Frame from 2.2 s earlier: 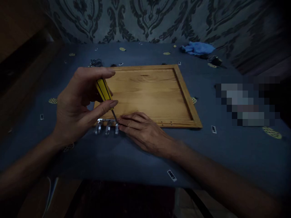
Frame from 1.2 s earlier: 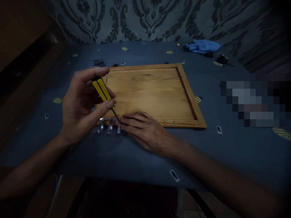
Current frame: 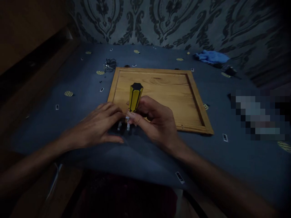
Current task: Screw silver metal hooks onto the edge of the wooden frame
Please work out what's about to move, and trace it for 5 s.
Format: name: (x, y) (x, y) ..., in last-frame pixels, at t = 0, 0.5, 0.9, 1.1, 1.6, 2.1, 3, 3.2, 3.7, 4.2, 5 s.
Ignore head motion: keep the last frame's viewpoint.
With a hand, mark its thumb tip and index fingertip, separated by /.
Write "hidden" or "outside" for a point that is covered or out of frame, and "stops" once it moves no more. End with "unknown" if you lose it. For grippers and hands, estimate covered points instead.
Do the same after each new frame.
yellow and black screwdriver: (134, 102) (134, 106) (134, 106) (134, 106) (135, 107) (130, 102) (129, 96) (131, 94) (129, 94) stops
left hand: (127, 140)/(126, 120) (125, 133)/(124, 118) (125, 136)/(124, 117) (127, 137)/(127, 112) (133, 138)/(135, 111) (142, 106)/(141, 102) (132, 103)/(147, 72) (131, 102)/(151, 66) (127, 103)/(144, 65) (125, 100)/(138, 68) (127, 102)/(141, 71)
right hand: (127, 113)/(128, 111) (127, 115)/(123, 111) (126, 116)/(124, 110) (126, 117)/(123, 110) (125, 119)/(124, 112) (131, 128)/(130, 117) (135, 133)/(127, 124) (135, 133)/(127, 126) (135, 131)/(127, 124) (136, 131)/(128, 126) (136, 132)/(127, 127)

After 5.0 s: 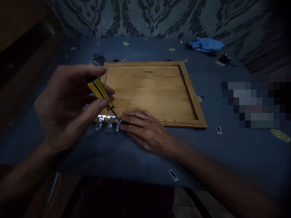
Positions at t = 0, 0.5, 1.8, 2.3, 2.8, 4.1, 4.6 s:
yellow and black screwdriver: (102, 94) (96, 91) (121, 97) (120, 99) (114, 104) (116, 102) (125, 96)
left hand: (107, 102)/(107, 65) (107, 98)/(104, 54) (113, 132)/(111, 120) stops
right hand: (126, 132)/(117, 127) (127, 113)/(119, 106) (109, 98)/(112, 101) (109, 101)/(109, 105) (97, 111)/(105, 111) (102, 111)/(109, 114) (112, 100)/(115, 100)

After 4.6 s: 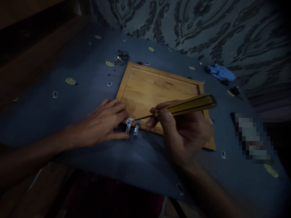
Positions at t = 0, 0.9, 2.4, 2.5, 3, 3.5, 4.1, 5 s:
yellow and black screwdriver: (177, 108) (153, 109) (194, 93) (201, 97) (186, 120) (167, 120) (190, 116) (196, 118)
left hand: (130, 136)/(128, 122) (130, 136)/(126, 123) (130, 136)/(126, 123) (130, 136)/(127, 123) (131, 135)/(130, 122) (131, 135)/(129, 122) (130, 136)/(130, 120) (159, 134)/(156, 116)
right hand: (158, 108)/(157, 108) (138, 112)/(138, 118) (151, 103)/(154, 106) (157, 102)/(161, 104) (158, 118)/(161, 118) (145, 119)/(147, 120) (163, 113)/(166, 115) (168, 119)/(169, 119)

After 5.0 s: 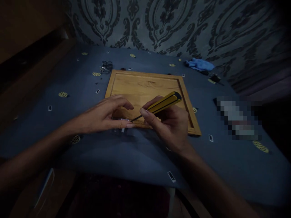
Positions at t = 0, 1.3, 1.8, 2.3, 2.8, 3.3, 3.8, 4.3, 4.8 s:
yellow and black screwdriver: (158, 106) (129, 92) (127, 95) (128, 97) stops
left hand: (135, 125)/(135, 112) (133, 95)/(137, 83) (134, 99)/(140, 78) (132, 100)/(136, 82) (130, 103)/(147, 79) (129, 102)/(144, 80) (129, 104)/(145, 81) (129, 106)/(145, 79) (131, 104)/(145, 79)
right hand: (137, 111)/(141, 111) (130, 140)/(124, 127) stops

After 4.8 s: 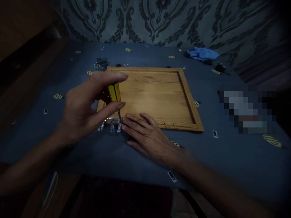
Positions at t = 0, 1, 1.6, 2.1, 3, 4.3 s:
left hand: (122, 103)/(131, 75) (120, 102)/(129, 77) (120, 101)/(131, 74) (121, 103)/(130, 75) (123, 108)/(128, 73) (124, 108)/(134, 73)

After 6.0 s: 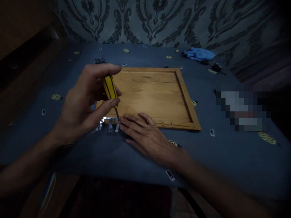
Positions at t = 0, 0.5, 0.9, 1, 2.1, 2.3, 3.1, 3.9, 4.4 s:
yellow and black screwdriver: (111, 93) (113, 96) (114, 99) (114, 98) (115, 100) (115, 99) (116, 98) stops
left hand: (120, 104)/(126, 68) (121, 107)/(126, 75) (121, 107)/(128, 78) (120, 104)/(126, 76) (118, 108)/(130, 78) (117, 107)/(129, 78) (119, 108)/(126, 75) (122, 107)/(128, 77) (121, 107)/(126, 73)
right hand: (126, 138)/(118, 126) (125, 138)/(117, 126) (125, 138)/(117, 126) (125, 138)/(118, 126) (113, 132)/(116, 127) (114, 131)/(116, 128) (113, 134)/(121, 128) (116, 133)/(116, 127) (117, 133)/(115, 128)

